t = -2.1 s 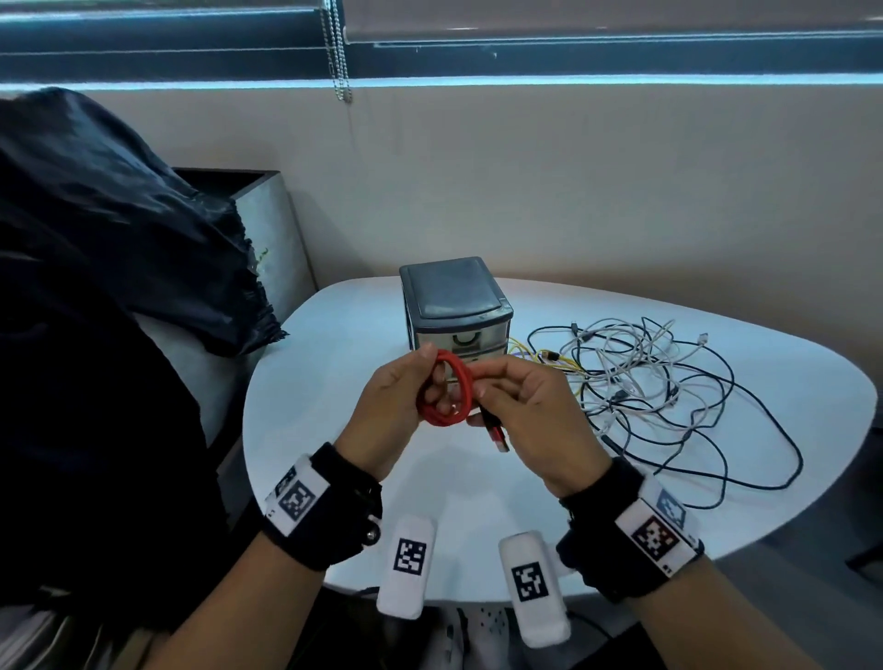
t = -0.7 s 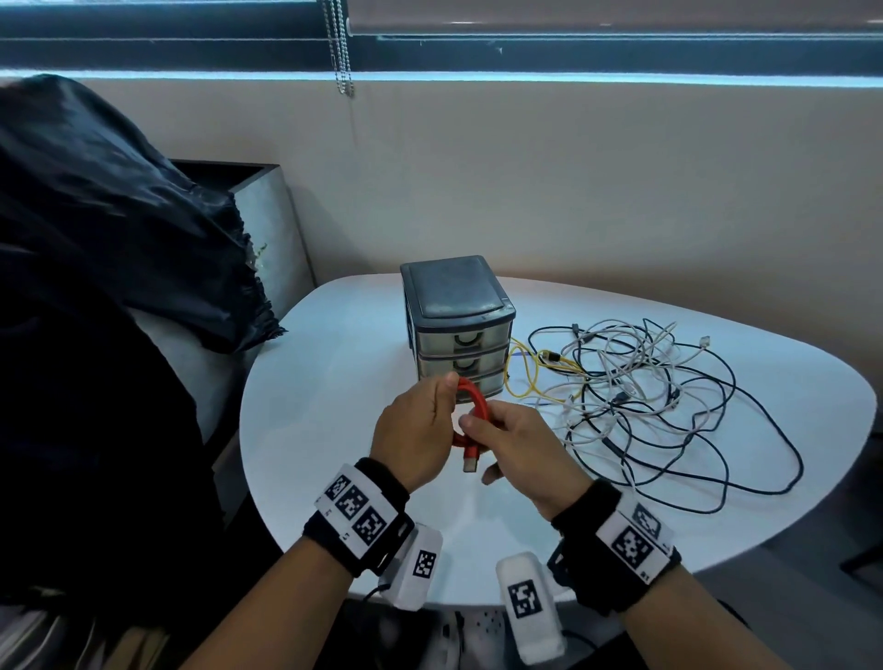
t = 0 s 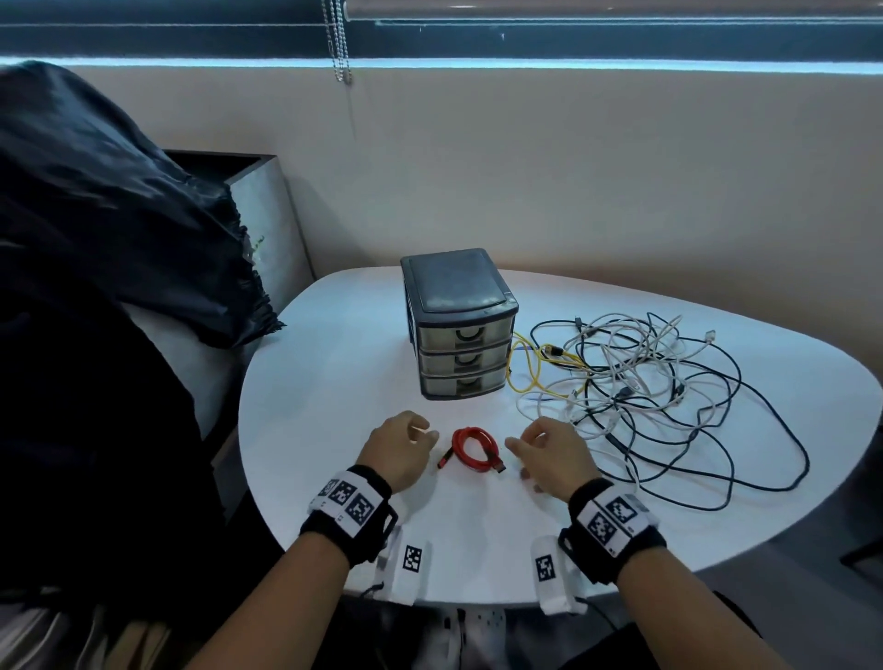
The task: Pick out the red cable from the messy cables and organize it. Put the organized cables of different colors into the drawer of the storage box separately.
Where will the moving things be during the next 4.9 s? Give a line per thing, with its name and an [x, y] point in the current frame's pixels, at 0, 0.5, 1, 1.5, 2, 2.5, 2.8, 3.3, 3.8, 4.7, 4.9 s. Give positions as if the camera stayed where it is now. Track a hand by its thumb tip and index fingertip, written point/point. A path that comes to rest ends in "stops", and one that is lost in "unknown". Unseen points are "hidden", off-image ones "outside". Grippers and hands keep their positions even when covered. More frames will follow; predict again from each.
red cable: [475, 449] [475, 449] [475, 449] [475, 449] [475, 449] [475, 449] [475, 449] [475, 449] [475, 449] [456, 445] [417, 430]
yellow cable: [531, 363] [531, 363] [618, 254] [598, 198] [565, 166] [536, 108] [537, 267] [483, 474] [516, 442] [370, 399] [337, 417]
white cable: [549, 401] [549, 401] [549, 401] [549, 401] [571, 367] [557, 399] stops
left hand: [433, 428]/[426, 425] [473, 399]/[474, 401] [552, 269]/[534, 241] [573, 200]/[578, 218] [534, 164]/[556, 164] [508, 107]/[524, 110] [509, 252]/[514, 256] [492, 409]/[507, 407] [450, 394]/[456, 430] [239, 312]/[256, 326] [250, 334]/[264, 349]
right hand: [505, 437]/[521, 445] [497, 393]/[497, 392] [592, 136]/[580, 135] [629, 56]/[624, 16] [565, 338]/[547, 350] [610, 274]/[620, 250] [575, 340]/[557, 346] [514, 416]/[504, 373] [558, 387]/[557, 377] [457, 438]/[476, 417] [431, 419]/[437, 410]

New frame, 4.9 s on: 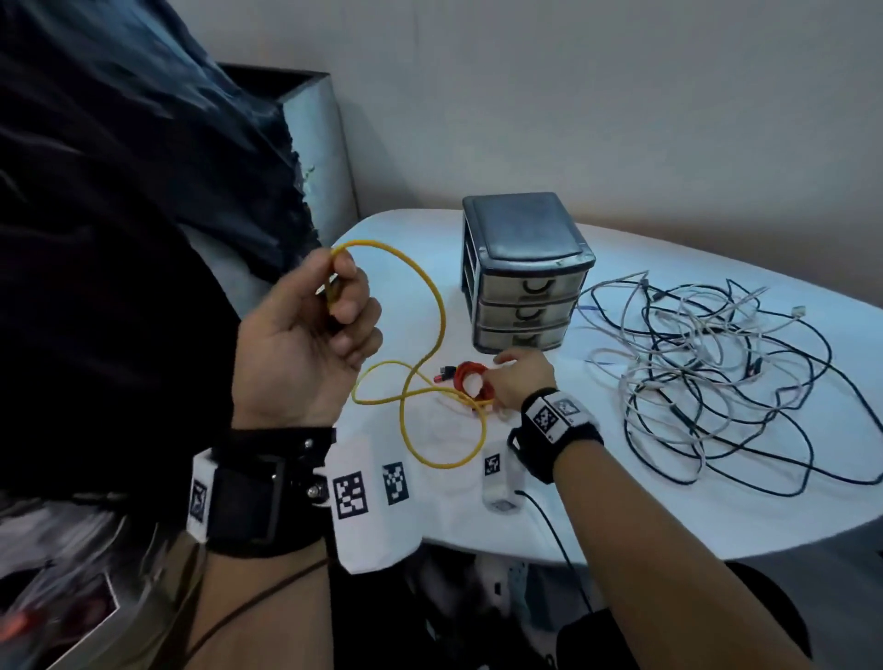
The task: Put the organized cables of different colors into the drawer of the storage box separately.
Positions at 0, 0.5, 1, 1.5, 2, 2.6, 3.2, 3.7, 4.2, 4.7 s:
red cable: [473, 381] [496, 382] stops
yellow cable: [425, 359] [483, 357] [606, 306] [567, 354] [626, 333] [668, 277] [607, 274] [629, 243] [623, 269] [629, 246]
left hand: [331, 261]/[348, 278] [452, 302]/[474, 316] [536, 148]/[552, 196] [549, 276]/[552, 302] [605, 282]/[601, 326] [552, 233]/[564, 266] [414, 205]/[434, 224] [446, 216]/[466, 236] [418, 219]/[440, 237] [421, 222]/[445, 238]
right hand: [485, 371]/[491, 362] [518, 310]/[529, 301] [601, 281]/[572, 283] [616, 348]/[608, 373] [662, 332]/[680, 374] [779, 284]/[791, 294] [751, 297]/[750, 316] [768, 277]/[751, 307] [812, 273]/[825, 274] [790, 307]/[789, 312]

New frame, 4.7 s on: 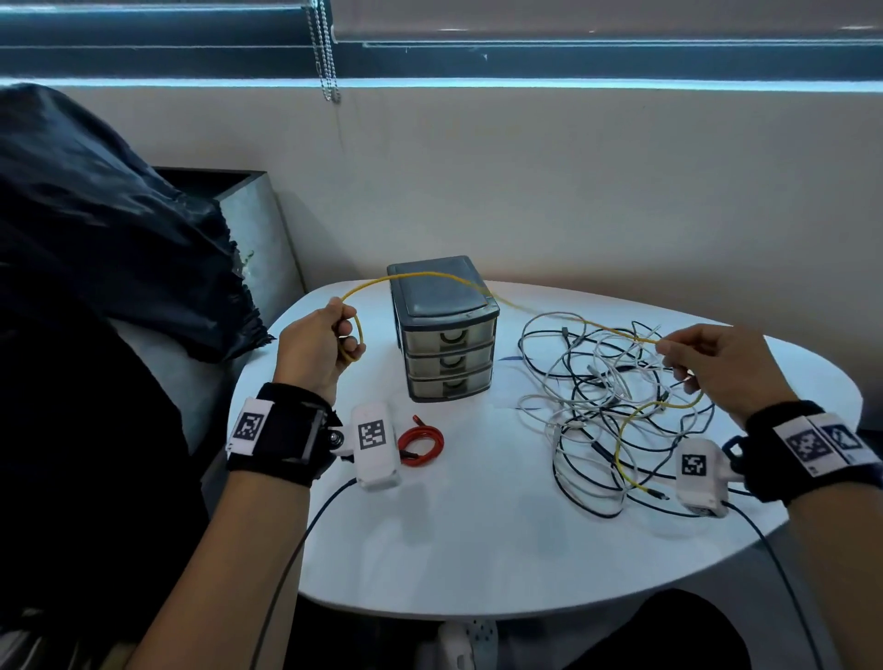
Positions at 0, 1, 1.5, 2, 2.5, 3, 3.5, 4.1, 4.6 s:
yellow cable: [517, 307] [498, 292] [488, 342] [495, 354] [449, 312] [515, 317] [439, 320] [495, 356] [493, 330]
left hand: [336, 301]/[357, 313] [458, 297]/[476, 322] [480, 320]/[506, 336] [483, 322]/[508, 355] [418, 270]/[453, 259] [503, 308]/[527, 336] [411, 267]/[442, 267] [477, 347]/[448, 376] [477, 303]/[461, 346]
right hand: [659, 346]/[659, 351] [485, 307]/[491, 272] [512, 324]/[503, 329] [510, 354]/[515, 382] [494, 388]/[474, 400] [531, 298]/[538, 307] [467, 401]/[447, 396] [572, 344]/[581, 346] [493, 396]/[510, 349]

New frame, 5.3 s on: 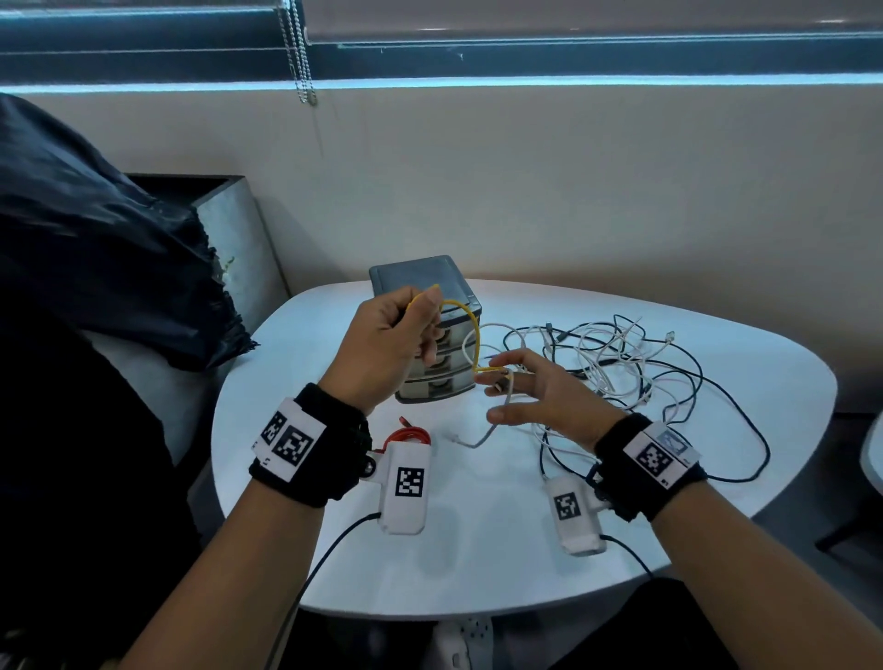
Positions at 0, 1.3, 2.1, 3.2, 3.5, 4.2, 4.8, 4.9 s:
yellow cable: [466, 325] [502, 364] [439, 360] [462, 380] [466, 388] [469, 417] [467, 403] [463, 400]
white cable: [501, 394] [486, 361] stops
left hand: [433, 289]/[431, 330] [459, 294]/[468, 333] [436, 327]/[457, 357] [451, 320]/[463, 385] [456, 348]/[479, 381] [455, 373]/[478, 397] [442, 356]/[452, 400] [439, 358]/[451, 398]
right hand: [488, 417]/[492, 373] [507, 302]/[494, 305] [449, 400]/[442, 409] [472, 331]/[450, 345] [474, 343]/[458, 361] [481, 376]/[470, 380] [454, 392]/[452, 411] [451, 423]/[459, 424]

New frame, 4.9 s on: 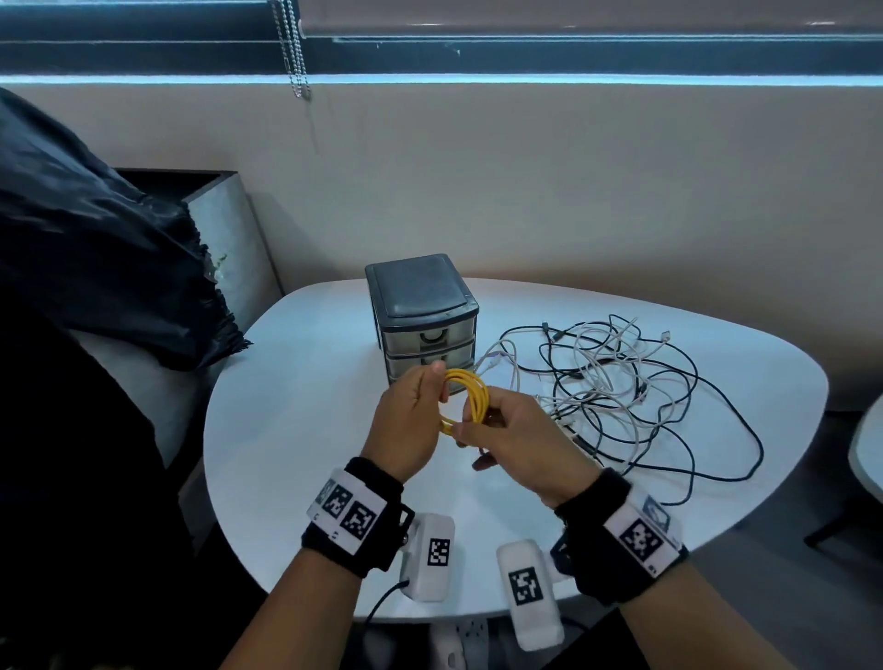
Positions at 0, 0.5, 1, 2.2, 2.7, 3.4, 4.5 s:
red cable: [413, 451] [413, 451] [417, 442] [370, 424] stops
yellow cable: [464, 401] [427, 410] [468, 444] [437, 431] stops
pale pinkish-white cable: hidden hidden hidden [590, 441] [549, 417] [522, 427] [500, 317]
left hand: [438, 358]/[450, 399] [397, 377]/[415, 412] [414, 426]/[413, 436] [590, 506]/[570, 479] [507, 416]/[509, 429] [476, 375]/[478, 409] [458, 271]/[485, 275]
right hand: [451, 424]/[459, 425] [467, 433]/[471, 433] [486, 451]/[493, 447] [605, 492]/[604, 495] [587, 487]/[584, 490] [533, 400]/[527, 404] [518, 339]/[505, 342]

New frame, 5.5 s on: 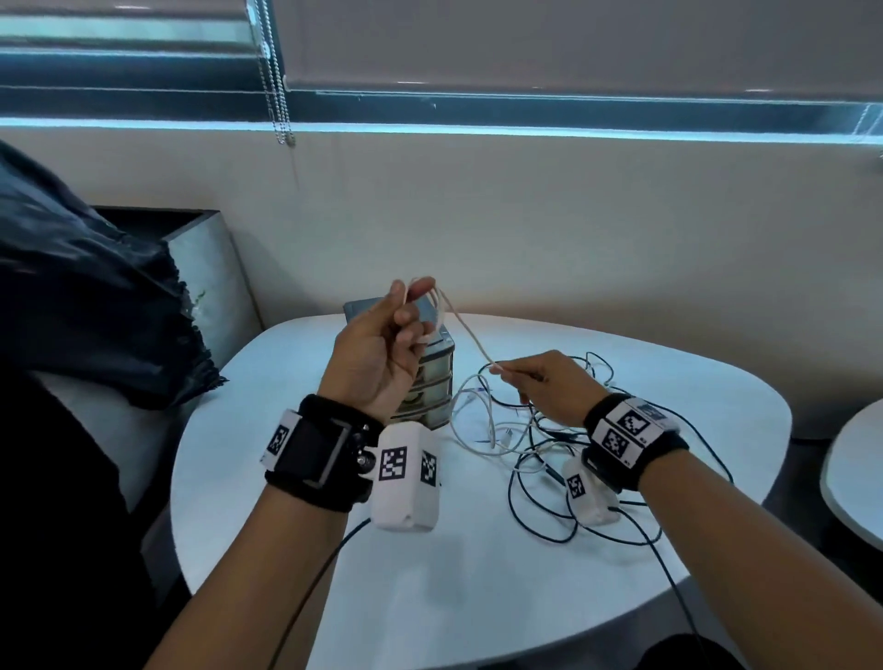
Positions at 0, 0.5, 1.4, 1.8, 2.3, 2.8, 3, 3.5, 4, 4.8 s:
pale pinkish-white cable: [462, 326] [512, 263] [437, 342] [399, 349] [439, 363] [385, 371] [434, 372] [369, 380] [393, 357] [399, 377]
left hand: [396, 285]/[426, 285] [418, 291]/[449, 298] [392, 324]/[413, 342] [370, 321]/[390, 335] [423, 357]/[445, 397] [381, 336]/[413, 359] [420, 367]/[448, 394] [372, 353]/[397, 388] [355, 326]/[387, 341] [358, 342]/[388, 368]
right hand: [504, 368]/[493, 371] [618, 218]/[612, 220] [461, 319]/[438, 335] [430, 395]/[429, 412] [454, 336]/[451, 346] [408, 419]/[435, 448] [457, 314]/[455, 332] [399, 459]/[412, 487] [415, 425]/[412, 440] [393, 417]/[392, 435]

